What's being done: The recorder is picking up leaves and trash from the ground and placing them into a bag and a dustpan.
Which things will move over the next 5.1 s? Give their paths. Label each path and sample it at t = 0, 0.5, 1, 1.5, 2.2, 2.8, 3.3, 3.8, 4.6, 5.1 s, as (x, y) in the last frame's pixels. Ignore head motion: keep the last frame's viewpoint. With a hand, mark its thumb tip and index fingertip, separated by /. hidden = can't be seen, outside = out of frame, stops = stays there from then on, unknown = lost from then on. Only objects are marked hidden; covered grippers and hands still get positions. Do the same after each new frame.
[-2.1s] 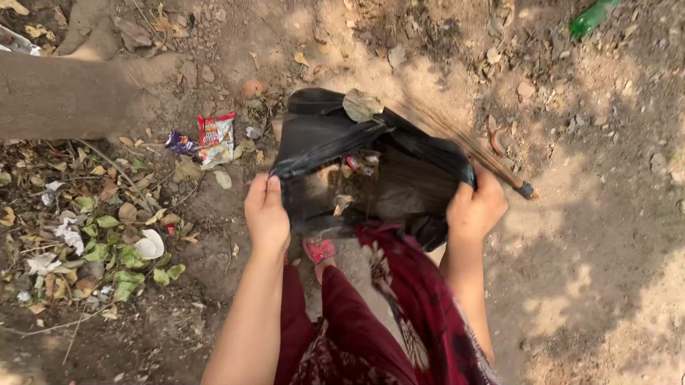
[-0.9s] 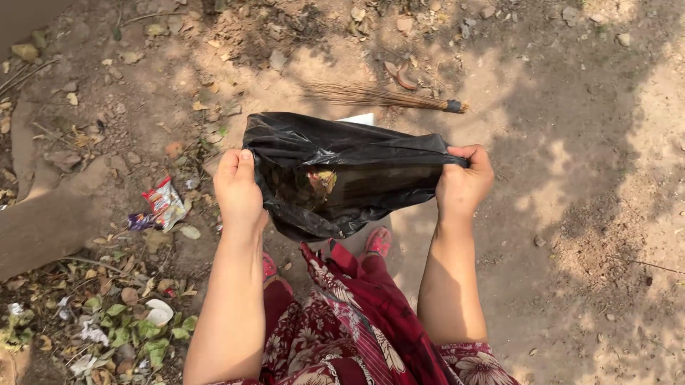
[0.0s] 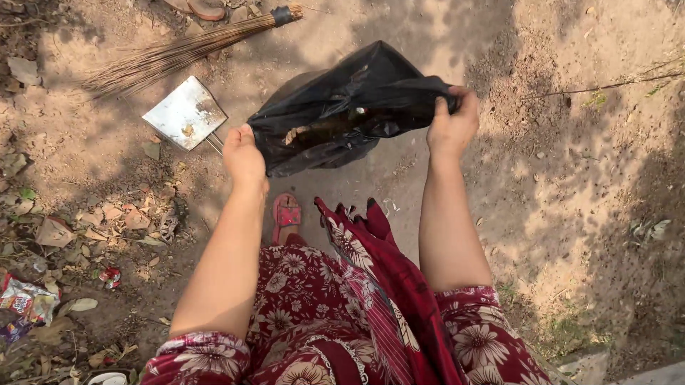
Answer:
black plastic garbage bag: (348, 112) (333, 109) (338, 110) (347, 95) (353, 35) (359, 81) (352, 103) (344, 89) (335, 122) (331, 129)
left hand: (246, 128)/(256, 138) (235, 131)/(244, 136) (250, 108)/(259, 116) (242, 75)/(253, 90) (319, 80)/(294, 97) (333, 87)/(317, 106) (309, 139)/(312, 126) (329, 105)/(332, 94) (330, 102)/(328, 96) (326, 153)/(332, 145)
right hand: (439, 106)/(448, 96) (377, 143)/(401, 128) (375, 98)/(364, 67) outside (376, 58)/(411, 77) (389, 95)/(376, 90) (399, 142)/(389, 140) (374, 89)/(369, 76) (369, 82)/(362, 70) (350, 120)/(343, 102)

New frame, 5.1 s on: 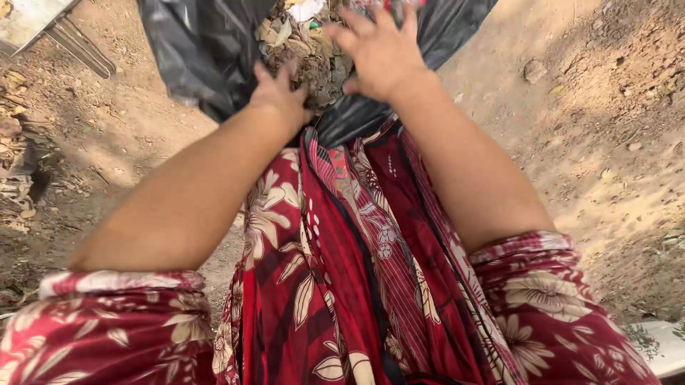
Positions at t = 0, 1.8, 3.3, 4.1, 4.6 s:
black plastic garbage bag: (316, 53) (306, 12) stops
metal dustpan: (30, 19) (30, 19) outside outside outside
curved grey pot fragment: (20, 170) (20, 170) outside outside outside
left hand: (287, 130)/(306, 108) outside outside outside outside
right hand: (348, 74)/(340, 22) (22, 97)/(39, 91) outside outside outside

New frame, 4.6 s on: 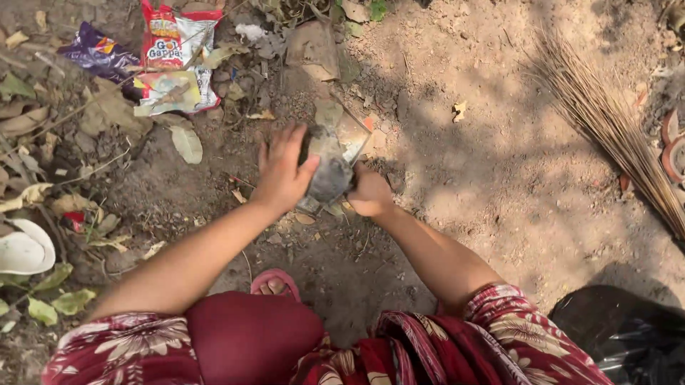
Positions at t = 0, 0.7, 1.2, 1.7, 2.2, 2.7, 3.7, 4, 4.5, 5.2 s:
black plastic garbage bag: (621, 337) (621, 337) (621, 337) (621, 337) (621, 337) (621, 337) (621, 337) (624, 347) (648, 369) (618, 304)
metal dustpan: (340, 139) (393, 164) (397, 155) (367, 190) (339, 175) (497, 191) outside outside outside outside
curved grey pot fragment: (326, 176) (381, 194) (369, 194) (379, 233) (333, 231) (431, 230) outside outside outside hidden
terracotta shard: (312, 48) (341, 91) (375, 163) (351, 208) (315, 207) (428, 189) outside outside outside hidden
small crumpled red wrapper: (246, 168) (246, 168) (246, 168) (246, 168) (312, 151) (439, 118) outside outside hidden hidden
left hand: (314, 156)/(299, 123) (335, 62)/(326, 45) (362, 144)/(361, 120) (233, 164)/(217, 147) (284, 169)/(277, 145) (452, 208)/(486, 173) outside outside outside (650, 233)/(624, 225)
right hand: (351, 188)/(357, 172) (419, 215)/(425, 203) (399, 202)/(405, 190) (401, 230)/(408, 219) (365, 220)/(368, 206) (473, 226)/(478, 210) outside outside outside outside

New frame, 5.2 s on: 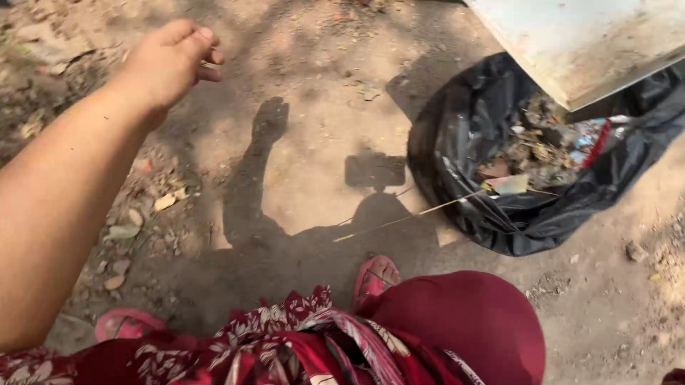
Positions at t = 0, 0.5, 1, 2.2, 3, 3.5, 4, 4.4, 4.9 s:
metal dustpan: (578, 37) (227, 178) (92, 200) (22, 182) (43, 222) (45, 159) (127, 95) (80, 97) (93, 150)
red and white snack packet: outside outside outside outside outside outside (50, 51) (105, 86) (65, 99)
purple wrapper: outside outside outside outside (55, 259) (80, 193) (157, 129) (136, 155) (148, 202)
left hand: (212, 40)/(222, 49) outside outside outside outside outside outside (52, 103)/(35, 76) outside
right hand: (576, 86)/(595, 53) (282, 187)/(278, 168) (150, 230)/(162, 212) (63, 192)/(61, 168) (73, 219)/(71, 205) (87, 170)/(78, 156) (174, 114)/(171, 91) (147, 115)/(136, 103) (133, 141)/(133, 119)

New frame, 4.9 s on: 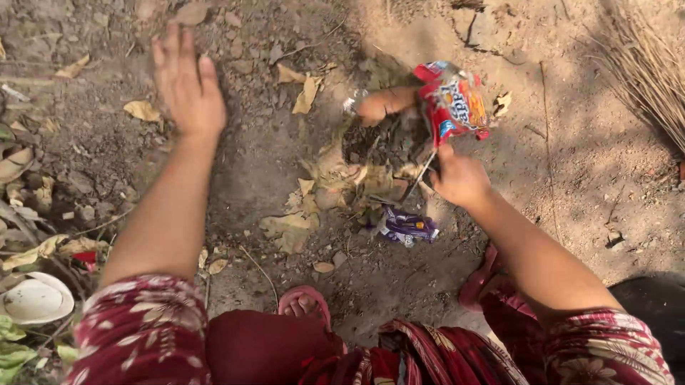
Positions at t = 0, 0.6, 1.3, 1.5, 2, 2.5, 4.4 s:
metal dustpan: (380, 144) (345, 150) outside outside outside outside (15, 186)
left hand: (206, 54)/(186, 21) (309, 106)/(320, 82) outside outside outside outside unknown
right hand: (433, 173)/(447, 153) (379, 199)/(394, 182) outside outside outside outside (37, 174)/(22, 125)

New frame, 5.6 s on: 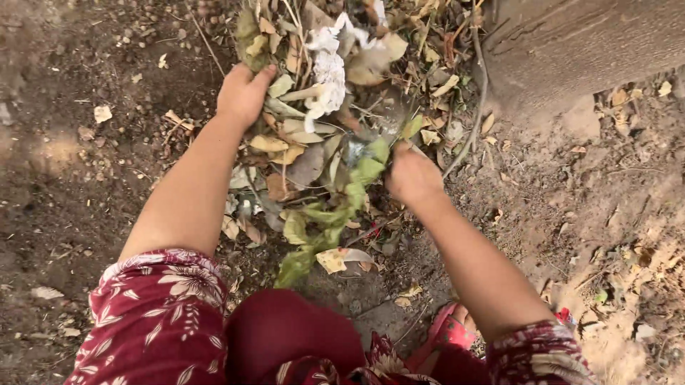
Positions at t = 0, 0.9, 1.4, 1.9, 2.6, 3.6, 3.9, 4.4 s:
metal dustpan: (359, 144) (344, 163) (371, 191) (451, 336) outside outside outside outside
bunch of leaves, twigs and white paper: (321, 107) (352, 121) (382, 150) (437, 288) outside outside outside outside
left hand: (271, 67)/(259, 73) (309, 68)/(296, 50) (355, 80)/(331, 48) unknown
right hand: (399, 178)/(402, 157) (405, 189)/(402, 170) (409, 205)/(414, 203) (420, 348)/(424, 332) outside outside outside outside

